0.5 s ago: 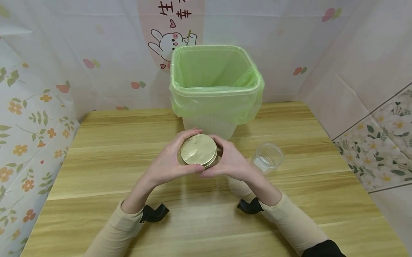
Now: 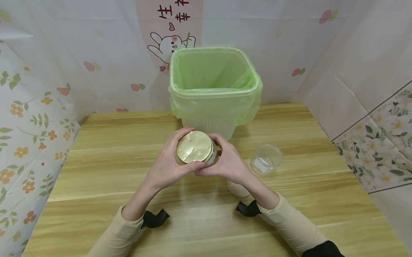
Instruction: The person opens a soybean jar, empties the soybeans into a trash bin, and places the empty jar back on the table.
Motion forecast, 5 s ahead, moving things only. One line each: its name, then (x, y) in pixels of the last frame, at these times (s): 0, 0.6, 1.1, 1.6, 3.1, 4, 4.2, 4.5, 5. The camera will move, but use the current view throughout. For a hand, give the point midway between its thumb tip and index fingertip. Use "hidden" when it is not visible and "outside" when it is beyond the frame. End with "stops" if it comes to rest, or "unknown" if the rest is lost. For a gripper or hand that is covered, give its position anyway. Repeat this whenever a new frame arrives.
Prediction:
round gold foil lid: (194, 148) (166, 158) (163, 171) (169, 180) (170, 185) stops
clear plastic soybean jar: (203, 154) (201, 155) (203, 156) (204, 156) (266, 112) (268, 63) (260, 51) (248, 36) (236, 25)
left hand: (200, 147) (171, 157) (167, 170) (175, 180) (172, 172) (162, 105) (162, 89) (166, 78) (176, 81)
right hand: (201, 155) (204, 156) (205, 157) (206, 158) (266, 113) (266, 60) (259, 48) (246, 33) (231, 23)

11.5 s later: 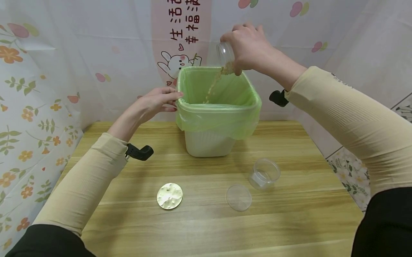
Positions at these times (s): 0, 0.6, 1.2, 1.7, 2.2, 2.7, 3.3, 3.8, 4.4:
clear plastic soybean jar: (235, 55) (233, 52) (228, 53) (230, 53) (250, 53) (274, 67) (260, 117) (226, 162) (205, 185)
left hand: (184, 96) (185, 95) (185, 95) (185, 96) (185, 95) (184, 95) (182, 93) (179, 102) (177, 133)
right hand: (233, 56) (233, 48) (228, 47) (229, 46) (245, 52) (270, 61) (259, 113) (227, 161) (207, 184)

